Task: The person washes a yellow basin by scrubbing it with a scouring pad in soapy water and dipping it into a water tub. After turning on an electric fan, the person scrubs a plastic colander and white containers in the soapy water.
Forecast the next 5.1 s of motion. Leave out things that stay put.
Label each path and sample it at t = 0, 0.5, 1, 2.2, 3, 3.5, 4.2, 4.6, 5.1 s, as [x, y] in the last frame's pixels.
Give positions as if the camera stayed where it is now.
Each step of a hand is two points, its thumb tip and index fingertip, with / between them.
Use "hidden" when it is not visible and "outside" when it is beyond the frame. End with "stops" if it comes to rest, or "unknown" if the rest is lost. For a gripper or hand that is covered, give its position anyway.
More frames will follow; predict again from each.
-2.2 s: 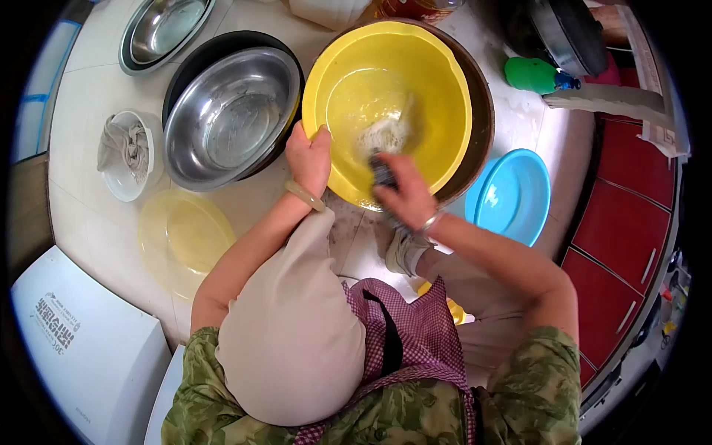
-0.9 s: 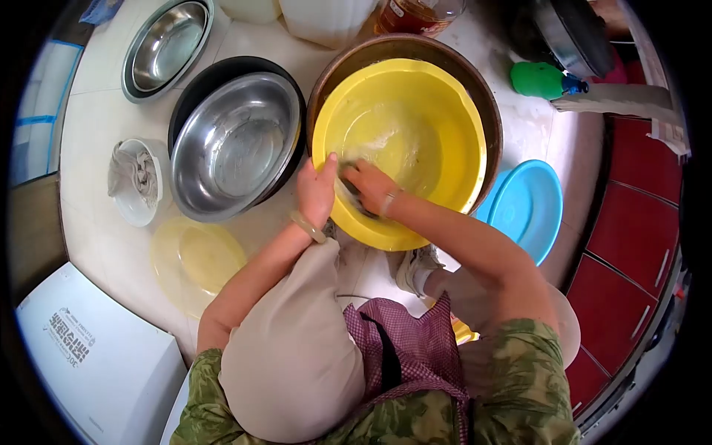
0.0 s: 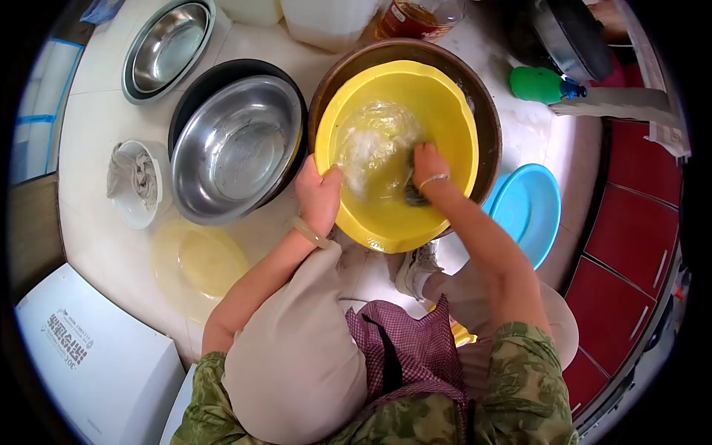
yellow plastic basin: [396, 155] [391, 142] [404, 124] [419, 114] [431, 156] [431, 138] [389, 113] [408, 116] [456, 133]
gray steel scouring pad: [416, 187] [424, 130] [406, 200] [402, 190] [435, 88] [442, 121] [421, 185] [465, 189] [507, 185]
left hand: [334, 167]/[332, 161] [325, 161]/[324, 153] [337, 141]/[339, 137] [380, 106]/[352, 106] [377, 160]/[367, 152] [374, 159]/[367, 150] [361, 165]/[348, 150] [378, 172]/[354, 151] [461, 209]/[462, 171]
right hand: [421, 164]/[419, 153] [425, 143]/[420, 131] [406, 217]/[391, 183] [406, 207]/[395, 180] [440, 83]/[443, 63] [443, 137]/[450, 107] [420, 166]/[410, 167] [461, 172]/[453, 170] [513, 168]/[504, 155]

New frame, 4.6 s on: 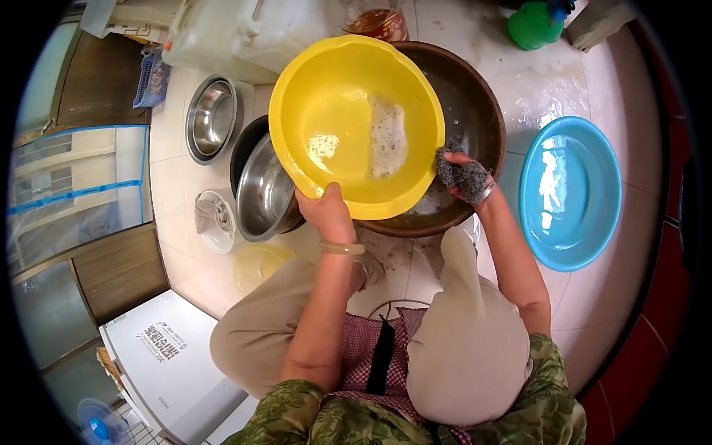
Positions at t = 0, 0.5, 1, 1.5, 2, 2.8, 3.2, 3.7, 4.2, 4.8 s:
yellow plastic basin: [356, 126] [381, 127] [376, 111] [393, 121] [382, 127] [372, 125] [378, 136] [378, 144] [361, 144] [362, 146]
gray steel scouring pad: [459, 171] [465, 155] [491, 135] [456, 131] [363, 116] [459, 104] [360, 104] [390, 77] [421, 131] [399, 158]
left hand: [331, 182]/[312, 172] [430, 195]/[416, 157] [345, 147]/[345, 139] [364, 150]/[373, 148] [350, 135]/[353, 145] [323, 105]/[324, 118] [342, 143]/[350, 158] [336, 125]/[340, 138] [297, 153]/[311, 158] [300, 161]/[314, 160]
right hand: [447, 156]/[443, 156] [459, 134]/[455, 124] [492, 121]/[492, 100] [453, 147]/[462, 105] [368, 127]/[356, 101] [457, 100]/[465, 87] [353, 100]/[351, 85] [383, 56]/[390, 48] [413, 117]/[417, 101] [395, 163]/[395, 143]

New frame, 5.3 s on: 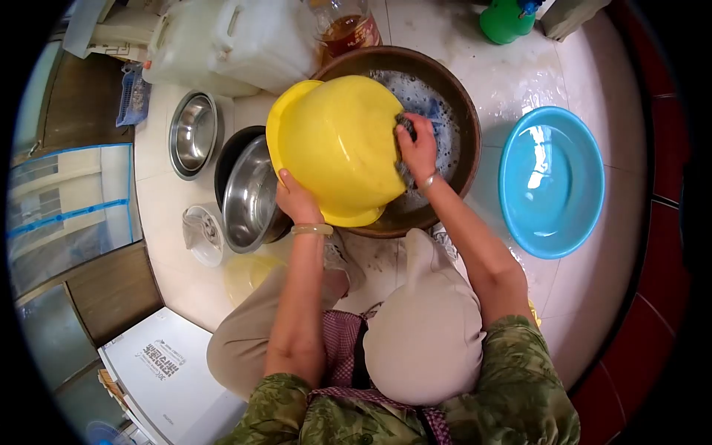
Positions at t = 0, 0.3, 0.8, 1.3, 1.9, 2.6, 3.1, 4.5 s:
yellow plastic basin: [337, 149] [338, 149] [337, 147] [339, 149] [345, 147] [363, 136] [376, 145] [364, 158]
gray steel scouring pad: [406, 133] [385, 152] [355, 150] [414, 102] [435, 115] [321, 132] [390, 84] [386, 97]
left hand: [281, 170]/[298, 170] [277, 172]/[294, 169] [277, 168]/[289, 171] [281, 172]/[293, 171] [281, 163]/[295, 161] [312, 157]/[317, 165] [329, 165]/[332, 176] [301, 164]/[316, 171]
right hand: [393, 134]/[397, 119] [378, 158]/[381, 136] [350, 165]/[345, 139] [412, 102]/[415, 92] [436, 115]/[435, 105] [331, 141]/[320, 126] [375, 75]/[374, 70] [376, 88]/[376, 78]

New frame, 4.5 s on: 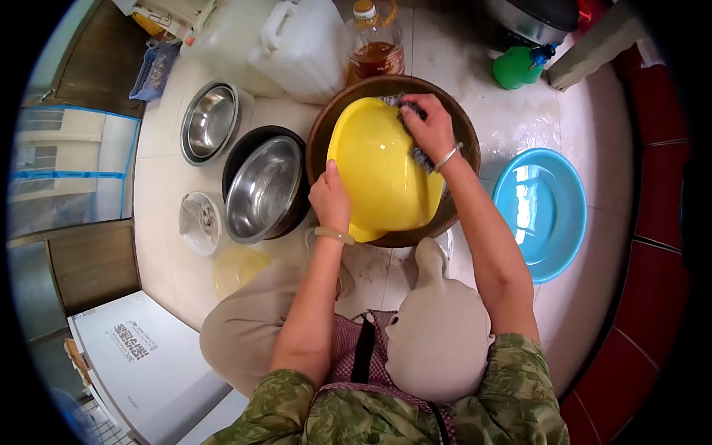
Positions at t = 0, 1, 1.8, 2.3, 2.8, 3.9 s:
yellow plastic basin: [385, 168] [381, 158] [384, 146] [391, 147] [382, 147] [361, 161]
gray steel scouring pad: [413, 120] [442, 125] [373, 150] [388, 131] [366, 122] [393, 122]
left hand: [332, 162]/[339, 173] [327, 160]/[332, 175] [344, 145]/[346, 156] [368, 140]/[359, 158] [343, 139]/[340, 152] [308, 162]/[314, 169]
right hand: [407, 111]/[407, 103] [437, 108]/[438, 108] [387, 160]/[377, 134] [381, 124]/[384, 102] [364, 117]/[364, 102] [387, 130]/[390, 108]

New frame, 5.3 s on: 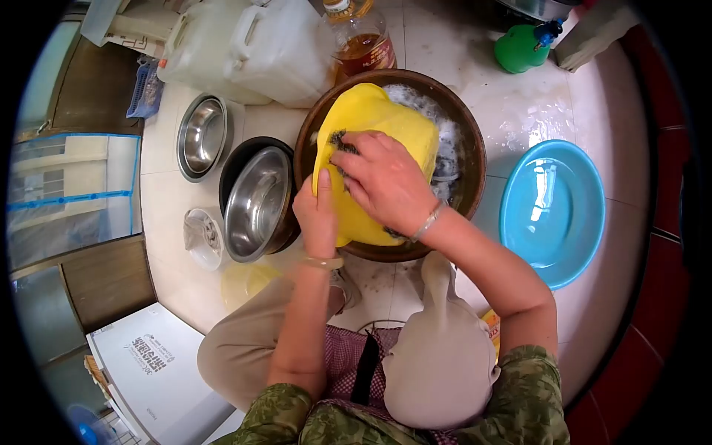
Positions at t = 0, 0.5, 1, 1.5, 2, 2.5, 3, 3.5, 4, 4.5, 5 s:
yellow plastic basin: [374, 162] [378, 164] [364, 161] [365, 162] [359, 159] [395, 190] [341, 160] [360, 153] [372, 170] [377, 164] [375, 149]
gray steel scouring pad: [346, 149] [357, 151] [335, 157] [348, 132] [448, 153] [480, 168] [420, 176] [393, 138] [371, 188] [337, 199] [397, 153]
left hand: [325, 173]/[331, 178] [342, 156]/[334, 177] [311, 173]/[318, 187] [323, 157]/[320, 175] [282, 176]/[298, 182] [340, 197]/[333, 196] [287, 188]/[264, 168] [309, 181]/[304, 175] [327, 204]/[322, 202] [326, 201]/[321, 200] [331, 186]/[330, 181]
right hand: [356, 170]/[345, 152] [355, 159]/[352, 133] [339, 162]/[329, 143] [347, 133]/[344, 115] [435, 129]/[424, 130] [491, 144]/[485, 134] [416, 174]/[419, 159] [387, 147]/[390, 119] [372, 194]/[376, 174] [326, 195]/[332, 175] [399, 169]/[398, 155]

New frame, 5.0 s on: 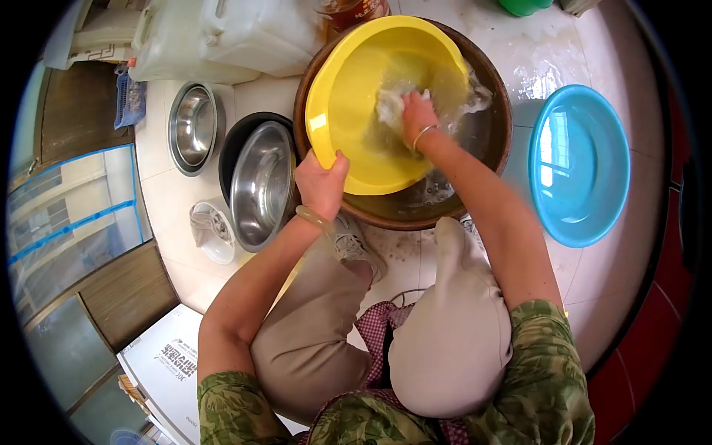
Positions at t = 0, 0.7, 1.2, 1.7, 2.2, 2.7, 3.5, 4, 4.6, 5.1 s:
yellow plastic basin: [386, 105] [391, 121] [385, 129] [385, 125] [373, 126] [369, 134] [359, 110] [392, 116] [633, 200] [612, 189]
gray steel scouring pad: [407, 108] [364, 53] [351, 87] [329, 191] [423, 127] [413, 79] [445, 103] hidden hidden hidden
left hand: [341, 153]/[338, 148] [351, 159]/[342, 156] [340, 150]/[330, 152] [310, 118]/[332, 124] [323, 138]/[321, 138] [322, 157]/[316, 143] [328, 191]/[313, 196] [272, 241]/[250, 264] [437, 346]/[424, 329] [418, 324]/[406, 313]
right hand: [412, 125]/[409, 110] [374, 59]/[362, 30] [349, 88]/[343, 51] [352, 210]/[327, 203] [431, 139]/[415, 120] [415, 82]/[413, 62] [435, 114]/[460, 80] [495, 94]/[504, 56] [653, 244]/[664, 236] [643, 181]/[643, 178]

